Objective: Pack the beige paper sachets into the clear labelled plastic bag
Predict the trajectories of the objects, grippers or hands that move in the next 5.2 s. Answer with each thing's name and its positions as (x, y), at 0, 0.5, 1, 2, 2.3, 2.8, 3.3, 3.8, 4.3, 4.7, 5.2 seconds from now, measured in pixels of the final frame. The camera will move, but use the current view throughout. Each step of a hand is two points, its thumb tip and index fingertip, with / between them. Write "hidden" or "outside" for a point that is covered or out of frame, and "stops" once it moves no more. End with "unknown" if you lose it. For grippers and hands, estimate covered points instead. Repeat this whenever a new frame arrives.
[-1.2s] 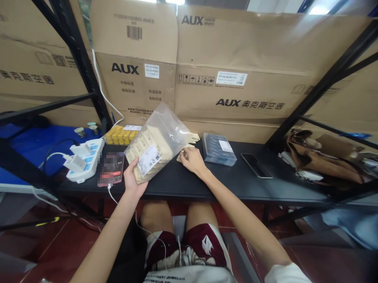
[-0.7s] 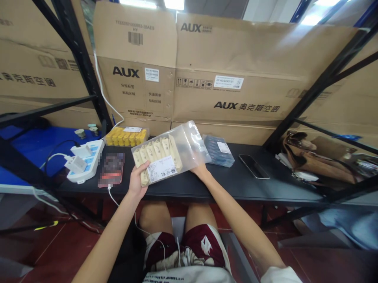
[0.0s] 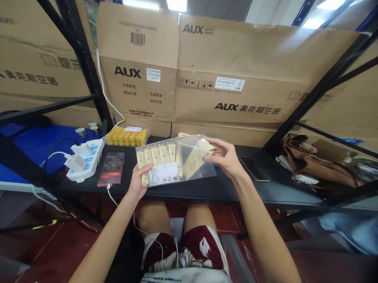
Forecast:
clear labelled plastic bag: (172, 160) (174, 165) (150, 144) (163, 149) (167, 152) (175, 161) (177, 164) (169, 158) (153, 147) (160, 145) (167, 155)
beige paper sachet bundle: (196, 158) (183, 165) (160, 138) (171, 145) (173, 149) (182, 161) (185, 161) (178, 156) (159, 137) (161, 140) (175, 150)
beige paper sachet bundle: hidden hidden (184, 138) (190, 162) (207, 154) (207, 159) (201, 163) (184, 160) (165, 136) (169, 139) (182, 154)
beige paper sachet bundle: hidden hidden hidden hidden hidden hidden hidden hidden (186, 143) (178, 159) (208, 144)
left hand: (153, 163)/(152, 158) (156, 165)/(154, 158) (137, 156)/(141, 151) (144, 160)/(146, 153) (147, 161)/(149, 155) (154, 165)/(153, 159) (156, 165)/(155, 160) (151, 163)/(152, 158) (137, 157)/(140, 151) (141, 158)/(142, 151) (149, 162)/(149, 157)
right hand: (203, 158)/(202, 140) (185, 156)/(180, 150) (183, 144)/(179, 136) (190, 168)/(191, 160) (201, 154)/(205, 138) (206, 173)/(202, 154) (198, 166)/(191, 151) (188, 151)/(184, 148) (180, 149)/(177, 145) (174, 163)/(173, 154) (213, 149)/(216, 129)

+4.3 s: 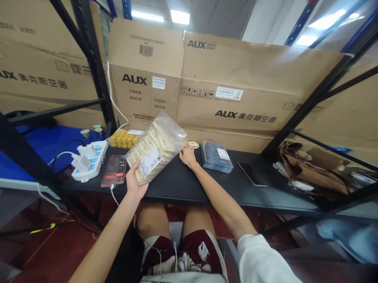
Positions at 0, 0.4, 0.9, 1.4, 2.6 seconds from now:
clear labelled plastic bag: (156, 149) (162, 147) (169, 157) (174, 159) (157, 146)
beige paper sachet bundle: (162, 139) (164, 142) (177, 153) (180, 157) (160, 140)
beige paper sachet bundle: (168, 139) (171, 141) (183, 156) (187, 160) (166, 138)
beige paper sachet bundle: (187, 146) (179, 162) (209, 147) (198, 154) (174, 132)
left hand: (141, 158)/(143, 152) (144, 159)/(145, 152) (152, 163)/(152, 158) (153, 164)/(153, 159) (140, 158)/(142, 152)
right hand: (181, 152)/(178, 148) (175, 165)/(175, 156) (214, 152)/(217, 134) (200, 154)/(205, 142) (180, 154)/(181, 153)

